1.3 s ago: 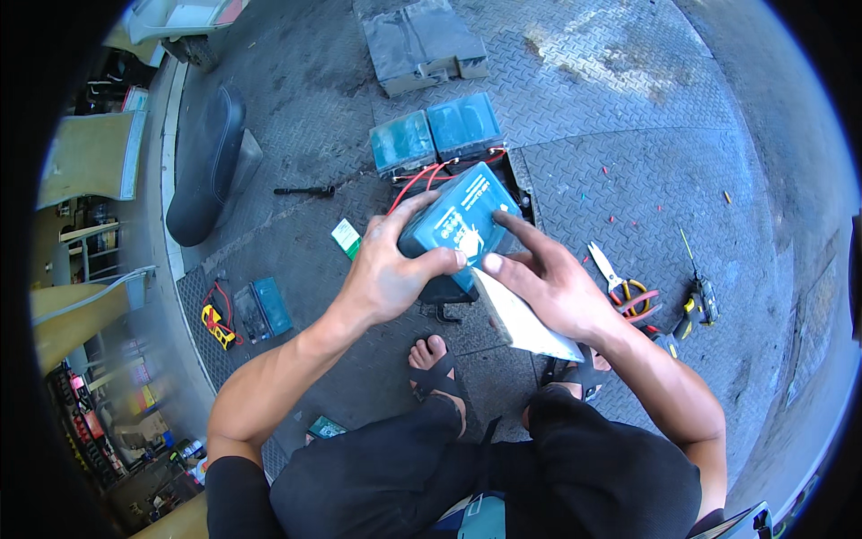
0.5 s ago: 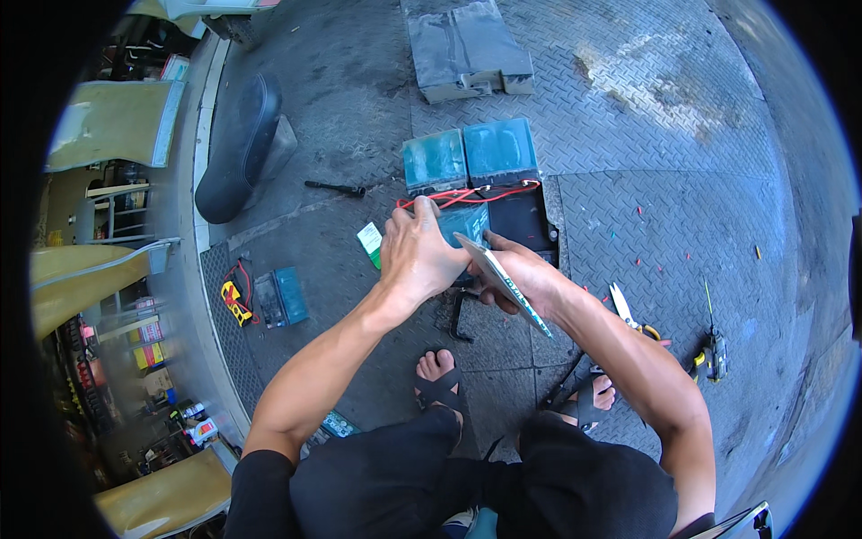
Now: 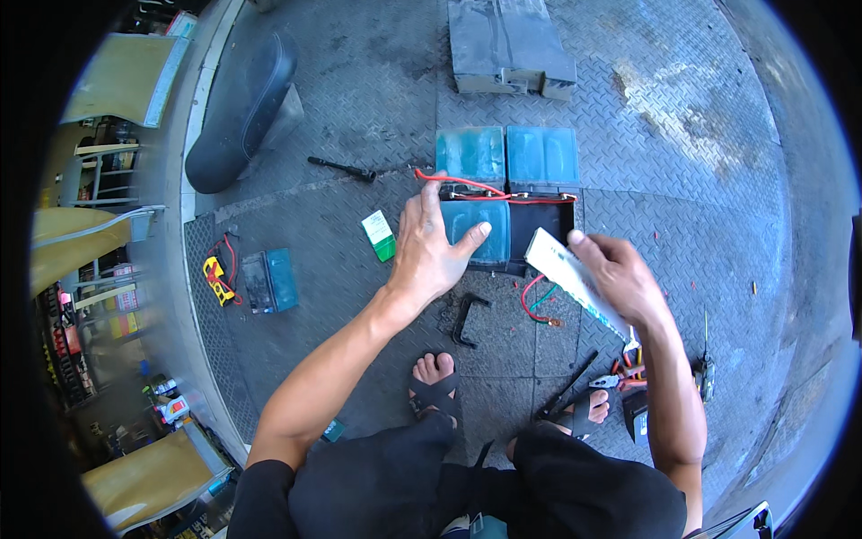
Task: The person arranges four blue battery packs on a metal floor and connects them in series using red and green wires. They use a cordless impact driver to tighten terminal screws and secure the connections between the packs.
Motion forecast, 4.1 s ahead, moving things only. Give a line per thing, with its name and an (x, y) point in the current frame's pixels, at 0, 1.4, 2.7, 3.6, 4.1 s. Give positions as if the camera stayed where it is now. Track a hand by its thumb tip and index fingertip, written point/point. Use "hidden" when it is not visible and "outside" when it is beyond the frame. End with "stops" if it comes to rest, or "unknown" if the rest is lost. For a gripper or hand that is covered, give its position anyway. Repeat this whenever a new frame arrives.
white printed cardboard sheet: (572, 280) (502, 208) (526, 202) stops
left hand: (483, 227)/(435, 174) (508, 257)/(437, 188) (507, 241)/(435, 177) stops
right hand: (565, 244)/(571, 258) (552, 238)/(544, 206) (557, 202)/(561, 212) (542, 211)/(537, 213) (536, 198)/(535, 199)

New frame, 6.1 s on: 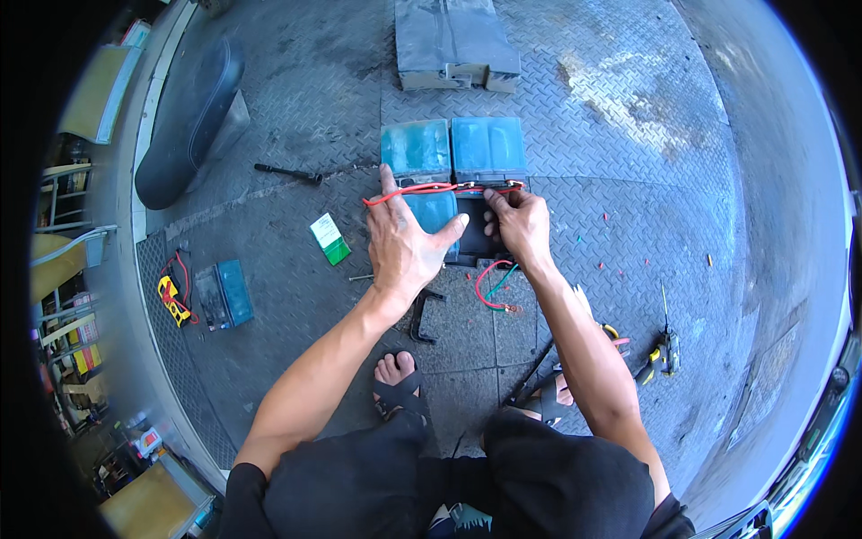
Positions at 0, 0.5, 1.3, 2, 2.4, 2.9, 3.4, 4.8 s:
blue battery pack: (432, 213) (431, 214) (426, 227) stops
red jumper wire: (409, 189) (409, 189) (409, 189) (409, 189) (400, 189) (417, 201) (421, 211) (407, 197)
red jumper wire: (424, 191) (424, 191) (424, 191) (424, 191) (407, 186) (415, 228) (475, 221) (458, 216)
left hand: (464, 224)/(381, 173) (460, 218)/(374, 171) (437, 212)/(396, 202) (399, 217)/(392, 199) (407, 224)/(383, 188) (411, 230)/(379, 198) (408, 266)/(382, 239) (417, 130)/(416, 128)
right hand: (488, 192)/(489, 208) (501, 213)/(494, 195) (490, 242)/(522, 195) (463, 222)/(453, 196) (440, 208)/(439, 197) (456, 230)/(462, 214) (496, 256)/(498, 251) (445, 274)/(463, 227)

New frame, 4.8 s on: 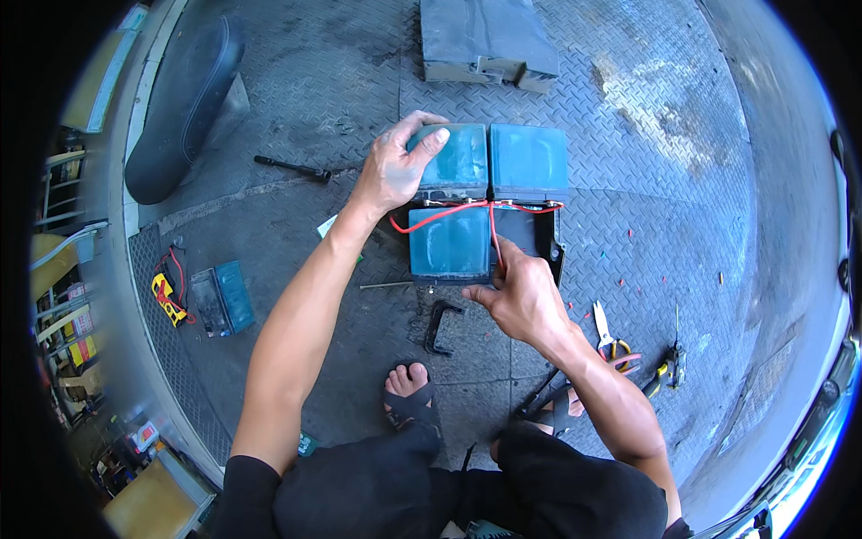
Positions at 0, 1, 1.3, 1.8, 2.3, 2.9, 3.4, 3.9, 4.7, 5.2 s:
blue battery pack: (221, 299) (221, 299) (221, 299) (221, 299) (221, 299) (221, 299) (227, 298) (487, 396) (560, 281) (552, 279)
red jumper wire: (494, 239) (515, 274) (503, 303) (485, 272) (484, 263) stops
left hand: (446, 132)/(443, 127) (376, 237)/(374, 225) (477, 284)/(483, 285) (466, 289)/(467, 277) (462, 306)/(446, 275) (299, 272)/(279, 263) (237, 291)/(197, 274) (468, 417)/(464, 318) (541, 308)/(573, 320) (522, 296)/(566, 307)
right hand: (469, 292)/(489, 240) (524, 297)/(522, 290) (493, 337)/(496, 307) (568, 319)/(564, 310) (546, 331)/(549, 321) (515, 366)/(522, 354) (510, 373)/(518, 359) (500, 444)/(505, 365) (552, 263)/(578, 274) (510, 253)/(546, 245)

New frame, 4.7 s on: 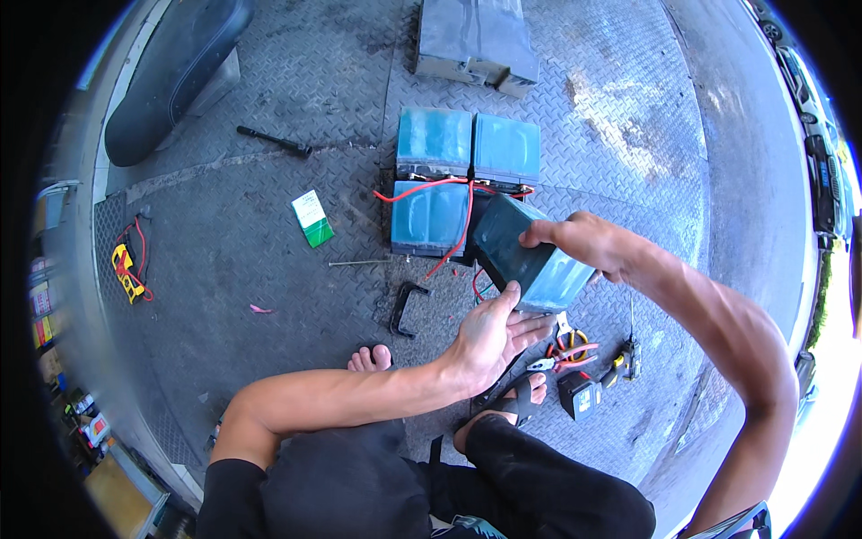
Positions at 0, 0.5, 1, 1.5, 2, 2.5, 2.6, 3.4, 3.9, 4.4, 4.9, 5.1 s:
blue battery pack: (531, 256) (525, 252) (508, 243) (502, 221) (500, 219) (497, 218) (496, 220) (506, 216) stops
red jumper wire: (422, 187) (422, 187) (422, 187) (422, 187) (422, 187) (422, 187) (422, 187) (416, 200) (440, 232) (450, 266) (445, 236) (433, 233)
left hand: (510, 284)/(539, 300) (493, 272)/(533, 287) (480, 263)/(512, 279) (462, 279)/(472, 292) (417, 164)/(392, 121) (422, 139)/(402, 107) (422, 136)/(404, 107) (376, 239)/(374, 231) (418, 285)/(417, 278) (406, 297)/(395, 291) (395, 292)/(391, 280) (381, 280)/(379, 268)
right hand: (524, 240)/(544, 257) (486, 228)/(515, 229) (497, 224)/(543, 225) (505, 212)/(535, 213) (504, 194)/(551, 172) (523, 188)/(543, 163) (525, 185)/(543, 161) (543, 273)/(541, 259) (498, 301)/(495, 290) (448, 214)/(459, 226) (472, 228)/(485, 236) (474, 230)/(487, 239)

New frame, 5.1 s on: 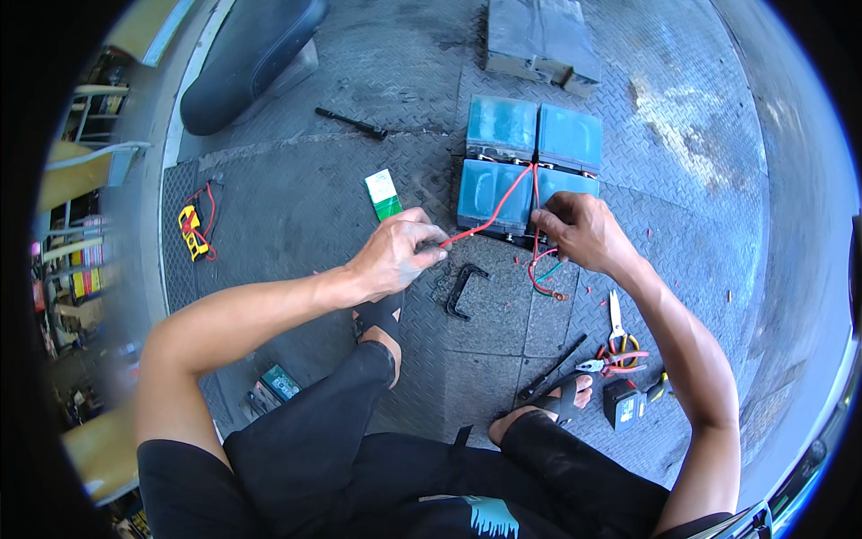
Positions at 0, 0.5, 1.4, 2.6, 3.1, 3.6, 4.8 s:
red jumper wire: (496, 212) (487, 194) (484, 187) (476, 174) (487, 188) (493, 198) (477, 184)
left hand: (443, 255)/(442, 244) (447, 237)/(438, 236) (450, 232)/(447, 234) (451, 215)/(448, 216) (452, 235)/(448, 230) (449, 247)/(442, 235) (441, 227)/(438, 227)
right hand: (535, 214)/(548, 226) (556, 185)/(565, 188) (503, 328)/(515, 317) (469, 254)/(465, 268) (465, 246)/(455, 252) (467, 247)/(457, 260) (467, 243)/(471, 244)

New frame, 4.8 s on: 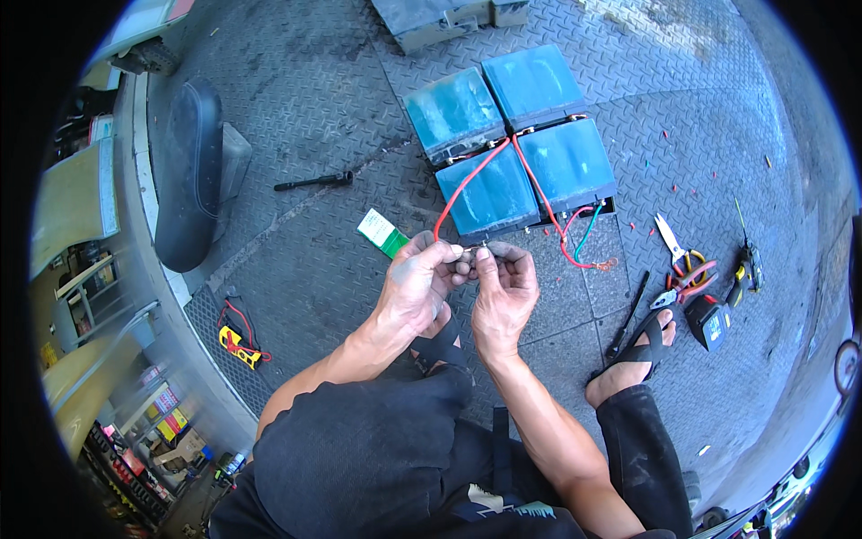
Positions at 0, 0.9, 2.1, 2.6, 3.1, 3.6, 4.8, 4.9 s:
red jumper wire: (462, 185) (469, 191) (471, 189) (474, 187) (501, 185) (519, 183) (473, 191) (476, 191)
left hand: (450, 245)/(448, 247) (452, 248)/(453, 250) (468, 246)/(453, 237) (468, 249)/(451, 240) (472, 227)/(471, 217) (483, 212)/(482, 180) (496, 121)/(496, 101) (495, 114)/(499, 89)
right hand: (484, 249)/(489, 247) (485, 247)/(493, 246) (486, 252)/(492, 250) (485, 252)/(488, 252) (494, 244)/(476, 258) (494, 245)/(479, 255) (503, 241)/(480, 258) (500, 241)/(478, 259)

